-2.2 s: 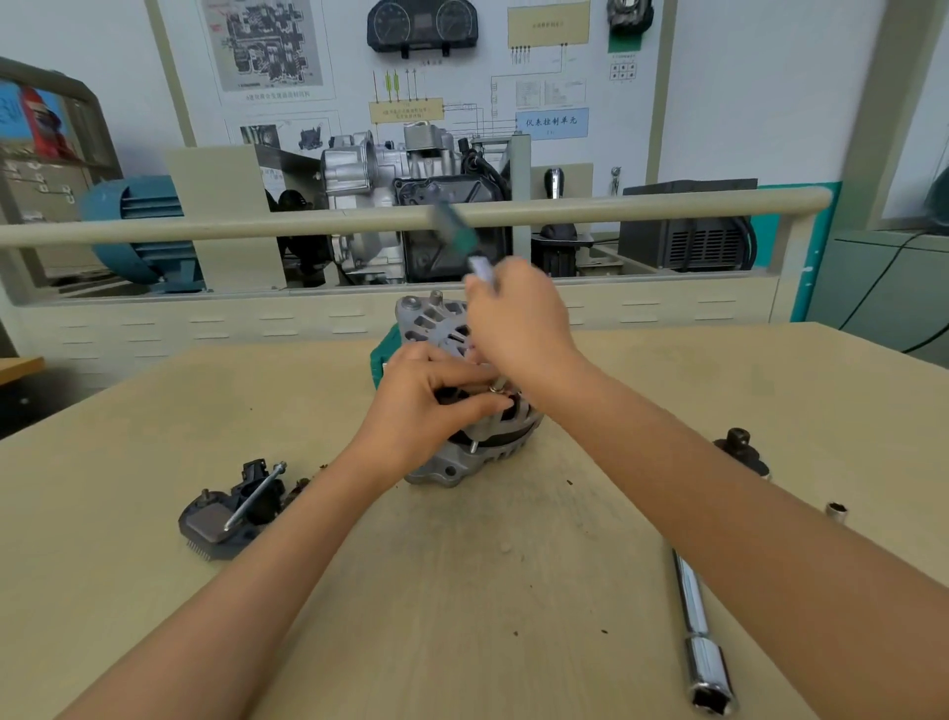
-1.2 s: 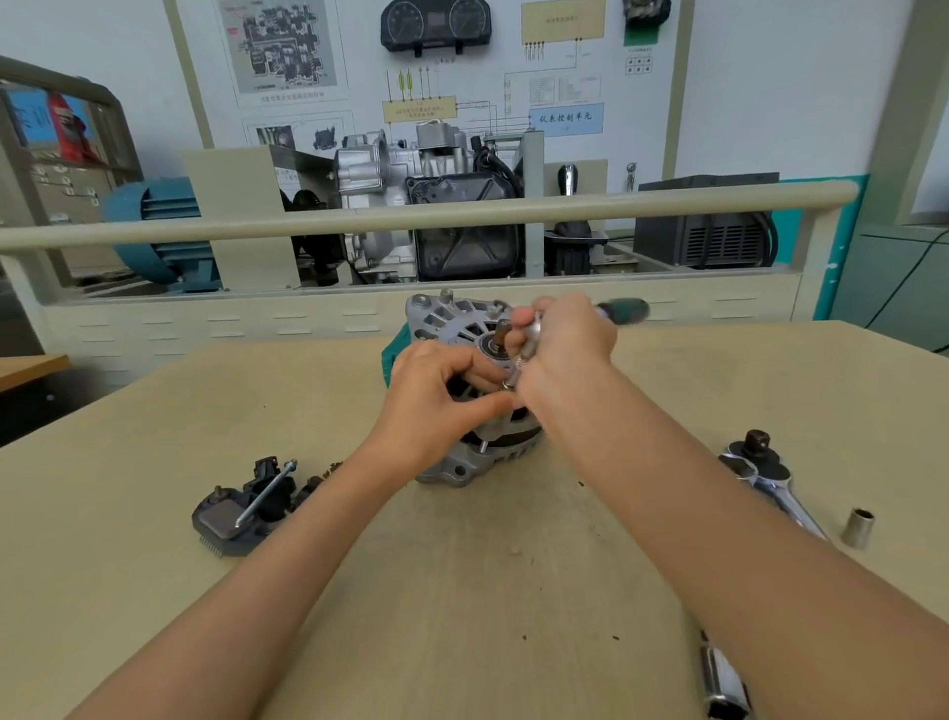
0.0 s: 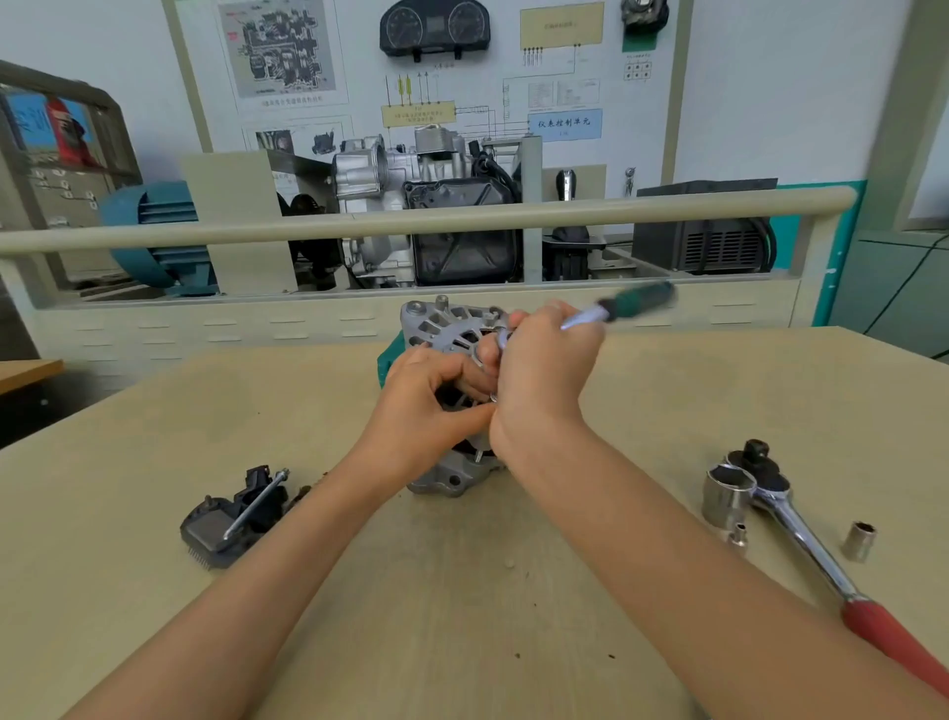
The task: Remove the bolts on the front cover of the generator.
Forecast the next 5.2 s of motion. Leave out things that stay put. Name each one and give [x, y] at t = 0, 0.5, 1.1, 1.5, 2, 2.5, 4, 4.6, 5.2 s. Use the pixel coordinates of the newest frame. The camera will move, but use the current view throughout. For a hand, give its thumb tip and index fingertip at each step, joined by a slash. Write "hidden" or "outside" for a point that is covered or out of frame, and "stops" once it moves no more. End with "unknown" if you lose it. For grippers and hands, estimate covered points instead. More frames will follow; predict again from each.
green-handled ratchet wrench: [575, 319] [557, 310] [582, 321] [474, 281] [482, 281] [482, 287] [670, 327] [683, 402] [679, 406]
left hand: [502, 405]/[497, 404] [506, 406]/[507, 404] [509, 404]/[495, 402] [514, 405]/[514, 393] [506, 407]/[511, 386] [508, 404]/[510, 382] [501, 410]/[506, 400] [518, 402]/[493, 411] [526, 396]/[500, 389]
right hand: [536, 311]/[530, 306] [515, 297]/[504, 289] [539, 307]/[528, 310] [465, 294]/[439, 299] [470, 288]/[455, 301] [473, 288]/[466, 304] [624, 322]/[624, 338] [640, 397]/[634, 397] [636, 399]/[628, 395]

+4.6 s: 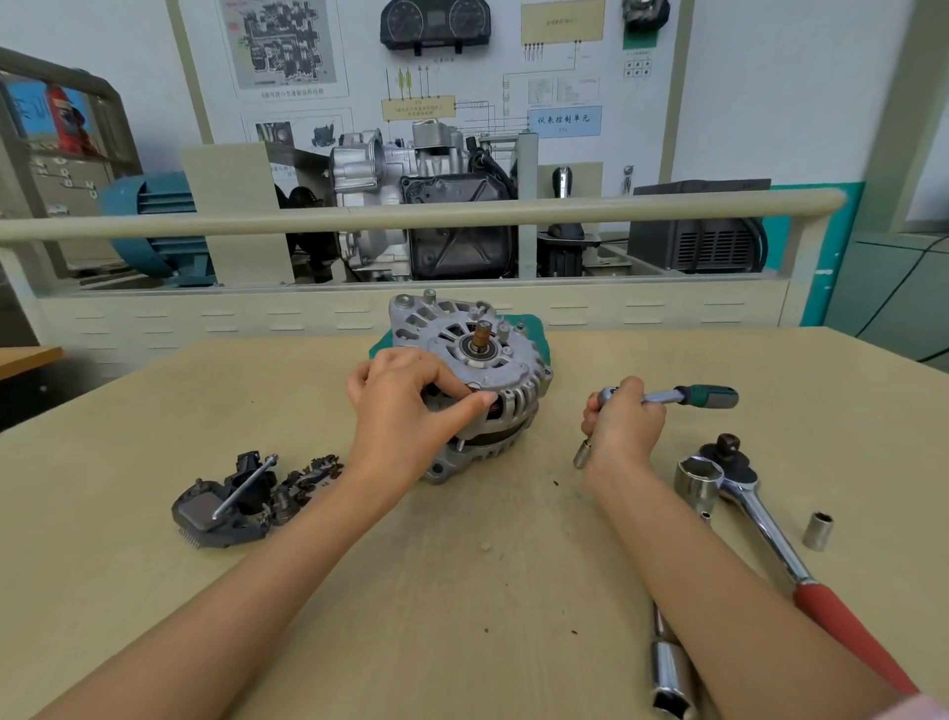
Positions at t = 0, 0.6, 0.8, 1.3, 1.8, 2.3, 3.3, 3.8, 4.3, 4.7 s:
green-handled ratchet wrench: [660, 396] [657, 400] [657, 403] [659, 409] [662, 413] [647, 393] [645, 403] [647, 408] [630, 385] [640, 393]
long silver through bolt: [470, 423] [472, 425] [471, 425] [473, 427] [471, 427] [470, 428] [303, 458] hidden hidden hidden
left hand: [497, 394]/[473, 402] [504, 387]/[480, 381] [492, 399]/[492, 390] [512, 386]/[468, 394] [500, 397]/[484, 398] [489, 398]/[498, 391] [335, 396]/[318, 415] [337, 437]/[309, 438] [402, 285]/[421, 313] [407, 291]/[428, 323]
right hand: [620, 391]/[614, 391] [616, 393]/[608, 389] [617, 394]/[610, 390] [624, 395]/[611, 402] [624, 399]/[612, 404] [606, 389]/[606, 393] [607, 393]/[603, 400] [608, 398]/[609, 404] [592, 388]/[598, 392] [600, 395]/[604, 395]

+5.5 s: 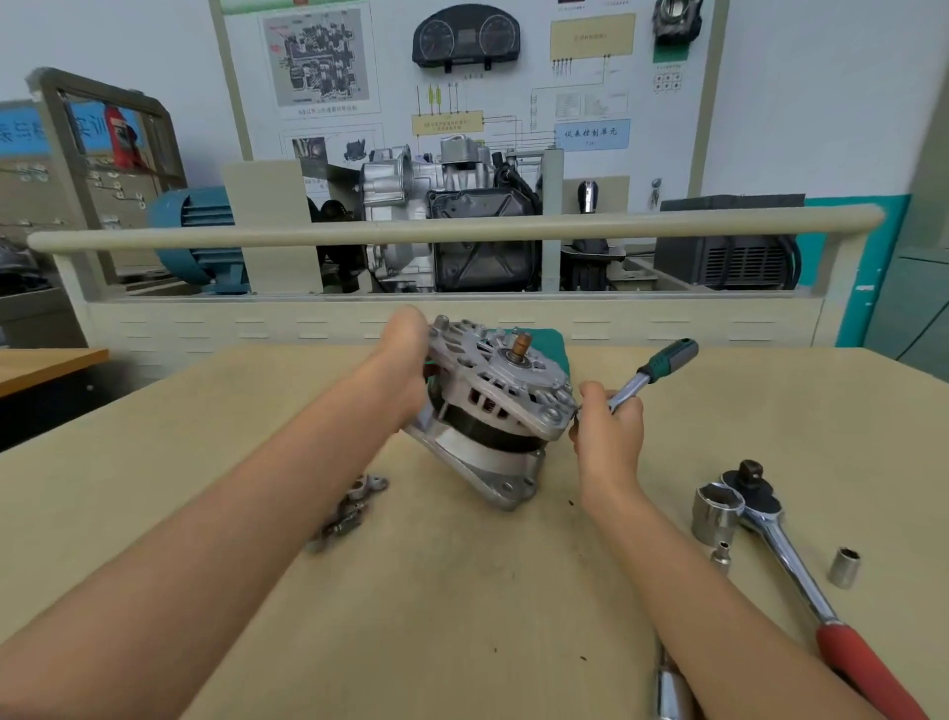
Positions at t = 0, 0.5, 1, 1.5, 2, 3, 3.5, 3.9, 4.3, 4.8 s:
green-handled ratchet wrench: [630, 387] [605, 376] [679, 335] [546, 278] [422, 310] [462, 312] [400, 328] [551, 353] [485, 317] [382, 331]
silver alternator (generator): [489, 408] [483, 411] [489, 414] [469, 424] [464, 434] stops
long silver through bolt: hidden [454, 422] [454, 422] [454, 422] [454, 422] [442, 464] [436, 470] [444, 473] [446, 471] [437, 469]
left hand: [421, 328]/[447, 343] [466, 335]/[459, 362] [434, 352]/[451, 367] [400, 382]/[415, 386] [442, 409]/[460, 420] [479, 431]/[476, 421] [476, 434]/[480, 395] [456, 432]/[466, 417] [485, 427]/[476, 424] [474, 429]/[474, 394]
right hand: [584, 385]/[593, 397] [583, 389]/[571, 387] [647, 346]/[625, 339] [546, 272]/[501, 304] [423, 314]/[415, 359] [448, 290]/[440, 332] [383, 307]/[416, 347] [520, 339]/[498, 340] [470, 308]/[453, 337] [359, 360]/[411, 366]

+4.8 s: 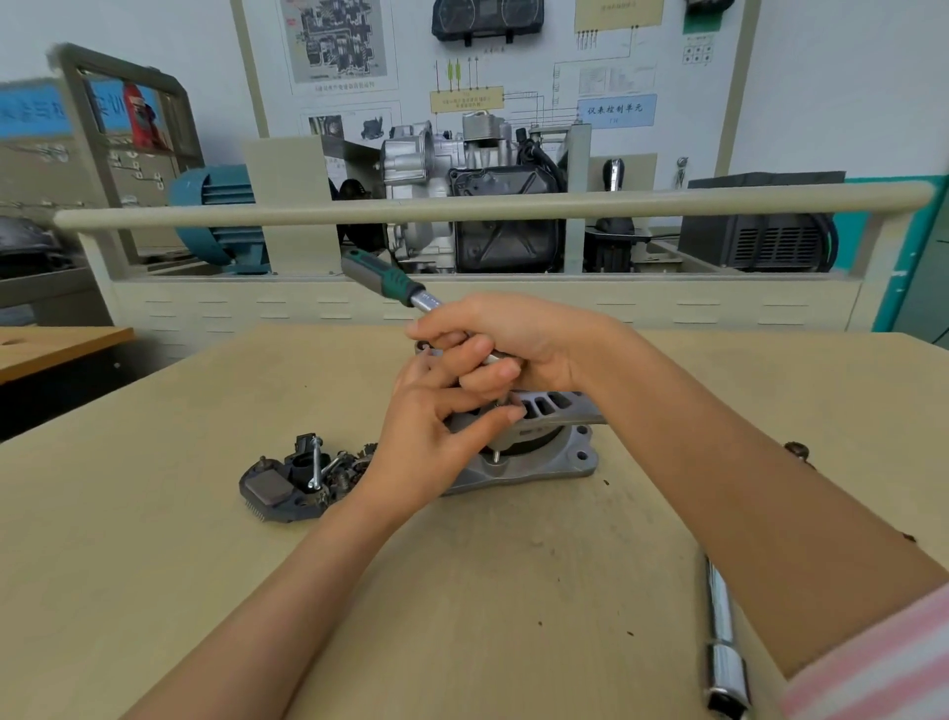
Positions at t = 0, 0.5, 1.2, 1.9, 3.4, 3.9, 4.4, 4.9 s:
green-handled ratchet wrench: [426, 301] [601, 333] [409, 317] [575, 309] [627, 349] [514, 293] [403, 312] [381, 362]
left hand: [514, 404]/[514, 369] [511, 405]/[514, 397] [519, 402]/[526, 387] [498, 409]/[509, 407] [509, 405]/[516, 390] [524, 398]/[525, 395] [495, 399]/[467, 430] [467, 422]/[455, 429]
right hand: [401, 332]/[456, 337] [564, 313]/[533, 323] [399, 354]/[436, 353] [536, 303]/[519, 327] [582, 323]/[560, 313] [480, 288]/[477, 304] [379, 316]/[406, 303] [335, 372]/[390, 353]

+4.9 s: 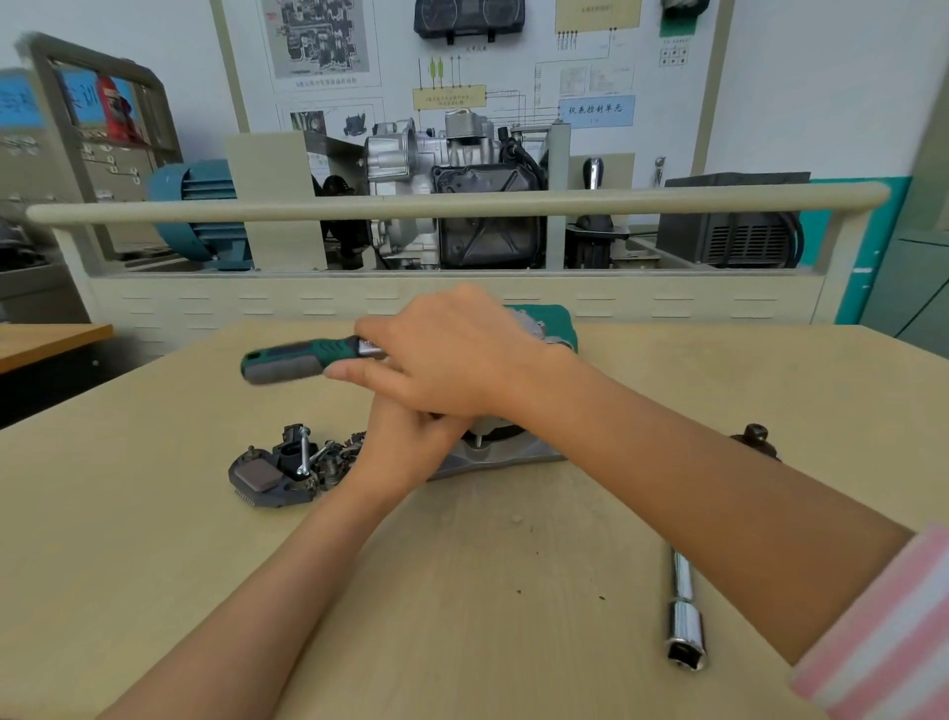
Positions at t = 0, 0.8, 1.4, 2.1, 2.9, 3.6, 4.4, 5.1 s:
green-handled ratchet wrench: [368, 350] [516, 274] [379, 324] [492, 264] [418, 285] [419, 286] [395, 300] [455, 280]
left hand: [451, 409]/[439, 416] [486, 391]/[494, 415] [484, 387]/[476, 393] [452, 393]/[447, 416] [464, 398]/[450, 445] [482, 392]/[485, 423] [500, 385]/[507, 386] [503, 382]/[501, 390]
right hand: [324, 359]/[376, 342] [485, 317]/[550, 237] [375, 335]/[330, 282] [480, 300]/[514, 222] [426, 319]/[399, 236] [408, 302]/[405, 239] [397, 294]/[399, 317] [448, 258]/[440, 285]

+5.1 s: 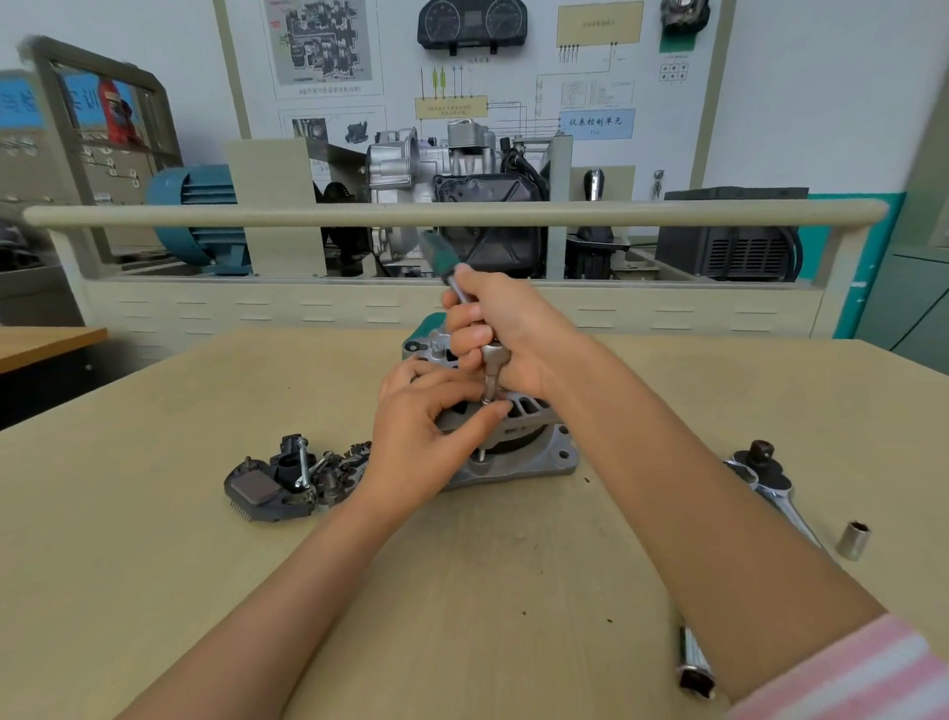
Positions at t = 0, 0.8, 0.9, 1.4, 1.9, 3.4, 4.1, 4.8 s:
green-handled ratchet wrench: [461, 291] [499, 284] [564, 310] [592, 339] [513, 293] [565, 311] [445, 292] [501, 287]
left hand: [508, 396]/[506, 404] [495, 400]/[514, 414] [486, 402]/[496, 392] [507, 400]/[503, 386] [505, 397]/[504, 404] [503, 400]/[500, 425] [503, 401]/[510, 414] [502, 396]/[507, 417]
right hand: [453, 269]/[446, 296] [497, 269]/[469, 287] [549, 295]/[520, 293] [568, 295]/[567, 321] [465, 285]/[491, 282] [529, 297]/[520, 298] [401, 307]/[402, 319] [491, 284]/[465, 291]

